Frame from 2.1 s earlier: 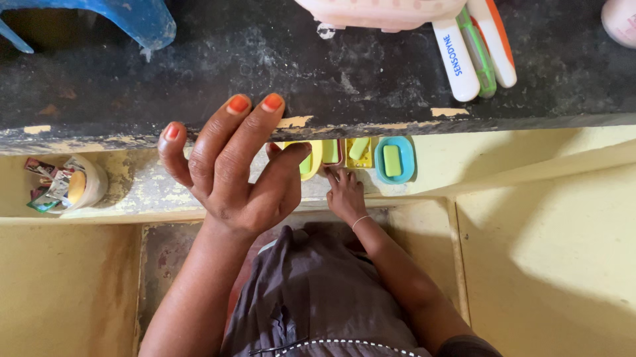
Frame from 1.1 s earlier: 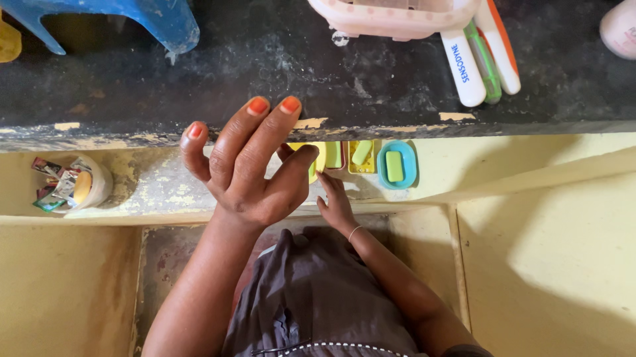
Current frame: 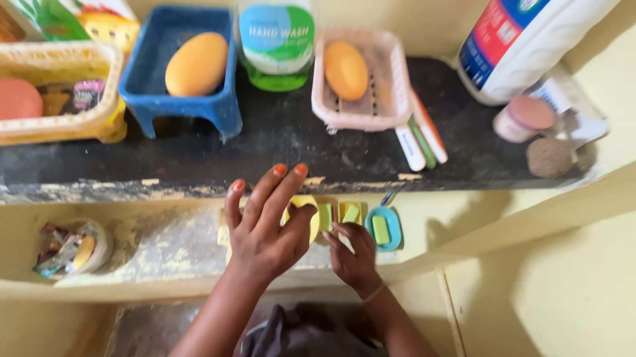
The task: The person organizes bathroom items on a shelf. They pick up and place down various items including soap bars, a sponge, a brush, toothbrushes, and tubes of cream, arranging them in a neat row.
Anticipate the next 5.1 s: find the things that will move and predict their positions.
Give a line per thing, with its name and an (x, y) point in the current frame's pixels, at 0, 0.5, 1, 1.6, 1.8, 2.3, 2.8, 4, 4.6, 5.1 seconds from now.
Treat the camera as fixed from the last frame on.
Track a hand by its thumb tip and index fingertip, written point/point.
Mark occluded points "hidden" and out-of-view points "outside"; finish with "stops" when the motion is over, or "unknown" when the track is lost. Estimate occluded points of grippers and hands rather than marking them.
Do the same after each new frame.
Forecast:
pink soap dish with orange soap: (361, 79) (361, 79) (365, 86) (321, 212) (246, 282) (247, 268) (253, 243) (265, 229) stops
wooden paintbrush: (224, 230) (224, 230) (224, 230) (224, 230) (224, 230) (224, 230) (224, 230) (226, 238) (287, 231) (306, 222)
left hand: (295, 200)/(301, 214) (329, 176)/(310, 141) (349, 132)/(339, 110) (271, 283)/(256, 269) outside (241, 303)/(235, 296) (246, 269)/(244, 265) (226, 286)/(218, 278) (254, 271)/(255, 257) (268, 244)/(270, 231)
right hand: (335, 239)/(325, 232) (425, 198)/(476, 174) (428, 193)/(459, 179) (421, 193)/(452, 179) (420, 193)/(452, 182) (417, 188)/(444, 177) (416, 190)/(443, 179) (423, 187)/(452, 177) (418, 190)/(444, 180) (420, 193)/(448, 182)

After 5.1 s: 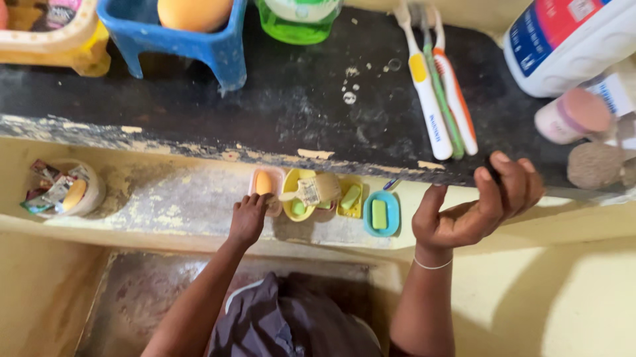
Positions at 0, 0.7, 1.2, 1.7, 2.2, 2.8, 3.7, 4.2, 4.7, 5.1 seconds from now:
blue soap dish with orange soap: (177, 28) (177, 28) (177, 28) (177, 28) (168, 46) (163, 126) (171, 274) (211, 233) (217, 206) (216, 185)
left hand: (266, 209)/(270, 196) (241, 214)/(245, 206) (143, 175)/(137, 151) (126, 179)/(130, 141) (124, 179)/(125, 144) (145, 203)/(103, 169) (139, 336)/(121, 330) (199, 267)/(187, 266) (214, 232)/(206, 228) (212, 212)/(207, 206)
right hand: (444, 180)/(480, 173) (452, 181)/(486, 173) (350, 216)/(347, 215) (184, 97)/(195, 28) (199, 116)/(203, 90) (191, 171)/(212, 131) (272, 126)/(270, 121) (303, 105)/(316, 110) (287, 119)/(292, 115) (279, 118)/(279, 113)

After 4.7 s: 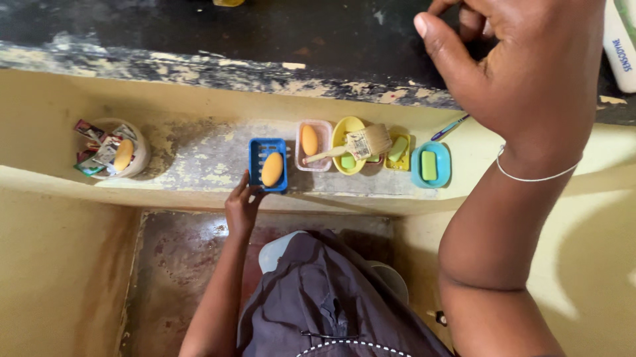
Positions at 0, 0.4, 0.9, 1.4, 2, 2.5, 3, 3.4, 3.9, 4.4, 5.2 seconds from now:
blue soap dish with orange soap: (267, 165) (263, 143) (271, 136) (271, 145) stops
yellow white-rimmed soap dish with red soap and sachets: (229, 3) (229, 3) (229, 3) (229, 3) (229, 3) outside (192, 173) (261, 221) (230, 179) (288, 132) (298, 136)
left hand: (265, 192)/(257, 187) (259, 172)/(254, 165) (262, 169)/(264, 163) (188, 147)/(189, 146) (104, 20)/outside (148, 36)/(82, 8) (171, 246)/(116, 263) (230, 263)/(201, 272) (225, 206)/(212, 205) (281, 153)/(273, 149) (286, 152)/(274, 138)
right hand: (444, 36)/(455, 30) (440, 34)/(446, 26) (438, 31)/(444, 16) (410, 22)/outside (410, 26)/outside (414, 26)/outside (420, 29)/outside (432, 12)/outside (445, 30)/(448, 4) (439, 21)/outside (424, 27)/(439, 4)

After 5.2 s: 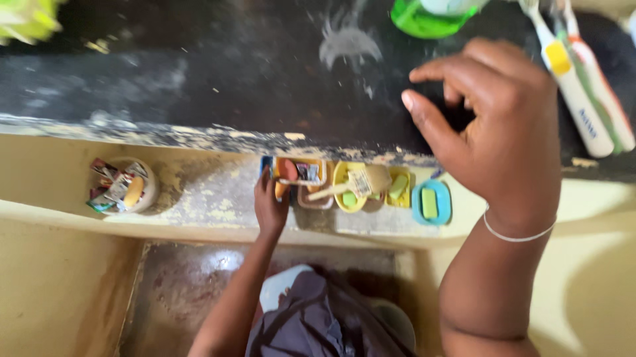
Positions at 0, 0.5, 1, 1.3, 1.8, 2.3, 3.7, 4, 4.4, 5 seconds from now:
lime green soap dish with green soap: outside outside outside outside outside (262, 217) (308, 173) (313, 169) stops
left hand: (288, 187)/(277, 174) (120, 211)/(103, 220) outside outside outside (247, 249)/(223, 239) (300, 182)/(297, 177) (341, 226)/(357, 218) (502, 280)/(530, 184) (371, 39)/(346, 29)
right hand: (412, 100)/(424, 82) (412, 99)/(422, 78) (413, 105)/(422, 80) (415, 105)/(426, 80) (424, 98)/(432, 76) (421, 94)/(434, 78) (419, 96)/(428, 74) (424, 93)/(434, 74) (422, 108)/(437, 78) (424, 113)/(437, 82)

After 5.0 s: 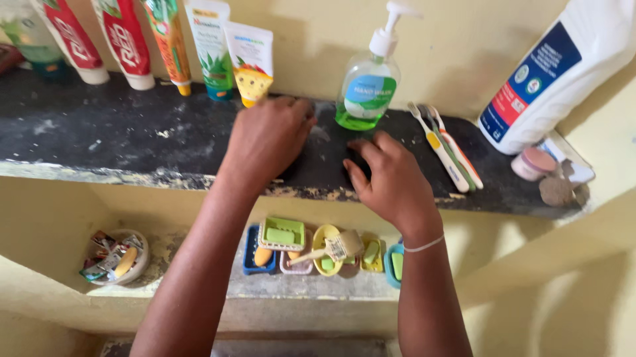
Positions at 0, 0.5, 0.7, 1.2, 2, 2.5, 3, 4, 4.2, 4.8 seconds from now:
green hand wash pump bottle: (368, 93) (368, 93) (368, 93) (368, 93) (372, 91) (406, 84) (500, 105) (478, 111) stops
left hand: (315, 126)/(301, 121) (313, 125)/(290, 131) (310, 121)/(289, 132) (312, 126)/(293, 135) (311, 129)/(292, 131) (315, 130)/(296, 133) (319, 128)/(301, 131) (322, 131)/(305, 135) stops
right hand: (348, 164)/(353, 148) (352, 160)/(358, 142) (353, 161)/(361, 139) (379, 139)/(392, 109) (363, 105)/(411, 35) (412, 93)/(461, 33) (501, 106)/(551, 74) (494, 89)/(540, 72) (491, 85)/(525, 79) (484, 84)/(524, 82)

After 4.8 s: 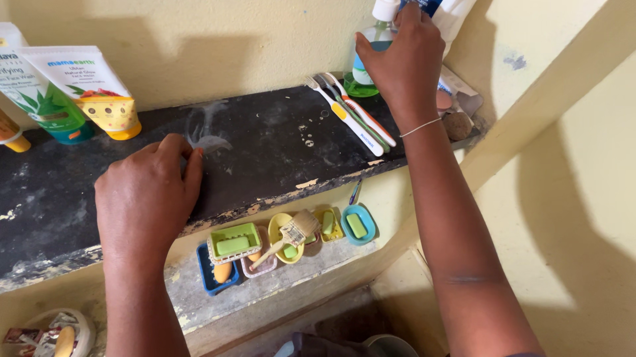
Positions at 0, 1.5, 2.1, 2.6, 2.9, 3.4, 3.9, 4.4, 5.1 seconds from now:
bunch of three toothbrushes: (351, 113) (326, 114) (169, 145) (172, 230) (191, 294) (215, 311) (224, 308) (247, 301) (255, 300)
left hand: (198, 149)/(180, 161) (189, 153)/(171, 164) (193, 159)/(171, 177) (198, 240)/(200, 238) (211, 297)/(220, 289) (236, 309)/(238, 302) (241, 307)/(246, 302) (254, 300)/(266, 299) (265, 299)/(267, 292)
right hand: (358, 34)/(394, 22) (341, 137)/(340, 113) (218, 191)/(194, 157) (205, 271)/(199, 238) (244, 287)/(225, 282) (248, 305)/(237, 293) (255, 313)/(240, 295) (279, 305)/(266, 285) (284, 307)/(266, 287)

